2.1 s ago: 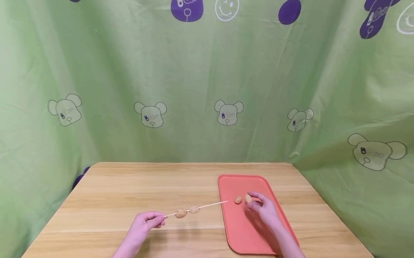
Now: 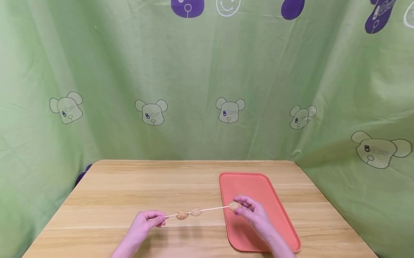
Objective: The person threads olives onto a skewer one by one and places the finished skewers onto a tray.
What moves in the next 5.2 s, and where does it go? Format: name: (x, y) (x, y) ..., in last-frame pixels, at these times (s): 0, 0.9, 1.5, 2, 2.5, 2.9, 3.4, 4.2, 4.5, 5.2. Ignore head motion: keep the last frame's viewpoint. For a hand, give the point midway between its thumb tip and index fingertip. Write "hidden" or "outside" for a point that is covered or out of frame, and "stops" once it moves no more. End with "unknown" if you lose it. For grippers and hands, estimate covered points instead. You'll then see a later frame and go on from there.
tan olive: (234, 206) (230, 207) (228, 207) (226, 206) (225, 207) (222, 209) (219, 209) stops
right hand: (244, 204) (241, 206) (238, 205) (238, 204) (236, 205) (234, 207) (230, 206) (228, 209) (228, 209) (231, 209)

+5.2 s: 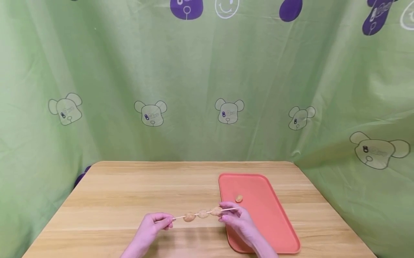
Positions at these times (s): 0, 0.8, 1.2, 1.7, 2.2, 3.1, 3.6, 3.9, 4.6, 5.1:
wooden skewer with olives: (202, 214) (196, 211) (194, 210) (193, 211) (193, 211) (192, 211) (190, 211) (190, 211) (193, 214) (194, 214)
tan olive: (216, 211) (210, 209) (207, 208) (206, 208) (206, 208) (205, 208) (204, 208) (204, 209) (207, 211) (208, 212)
yellow-green olive: (239, 199) (239, 199) (239, 199) (239, 199) (239, 199) (238, 199) (237, 201) (236, 202) (235, 207) (235, 209)
left hand: (185, 218) (179, 216) (177, 216) (176, 216) (176, 216) (176, 217) (174, 216) (174, 216) (177, 218) (178, 219)
right hand: (231, 210) (255, 192) (255, 190) (251, 192) (248, 195) (246, 197) (246, 198) (246, 199) (245, 205) (244, 207)

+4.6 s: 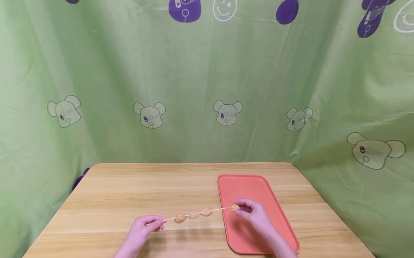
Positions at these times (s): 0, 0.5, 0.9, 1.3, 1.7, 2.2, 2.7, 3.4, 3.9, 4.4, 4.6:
yellow-green olive: (234, 207) (234, 209) (233, 208) (232, 209) (232, 210) (230, 211) (228, 212) (226, 213) (224, 214) stops
right hand: (244, 206) (243, 208) (242, 208) (241, 208) (241, 209) (239, 210) (237, 210) (235, 212) stops

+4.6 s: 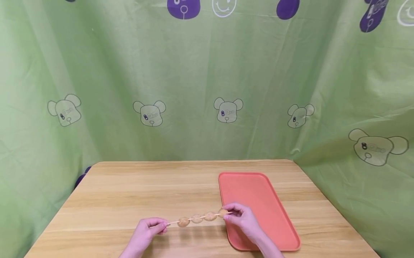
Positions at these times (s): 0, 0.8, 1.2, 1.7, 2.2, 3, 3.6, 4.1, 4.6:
wooden skewer with olives: (196, 219) (200, 223) (204, 226) (209, 225) (218, 223) (225, 210) (234, 198) (239, 193) (244, 198)
tan olive: (210, 216) (213, 219) (217, 217) (220, 215) (226, 211) (230, 192) (236, 179) (237, 177) (240, 183)
yellow-green olive: (223, 213) (226, 213) (228, 208) (230, 205) (234, 198) (234, 181) (237, 169) (237, 167) (238, 175)
left hand: (179, 223) (183, 229) (190, 241) (198, 249) (211, 252) (229, 235) (244, 218) (252, 211) (260, 215)
right hand: (233, 211) (236, 212) (239, 206) (241, 203) (245, 198) (273, 195) (301, 222) (302, 230) (301, 230)

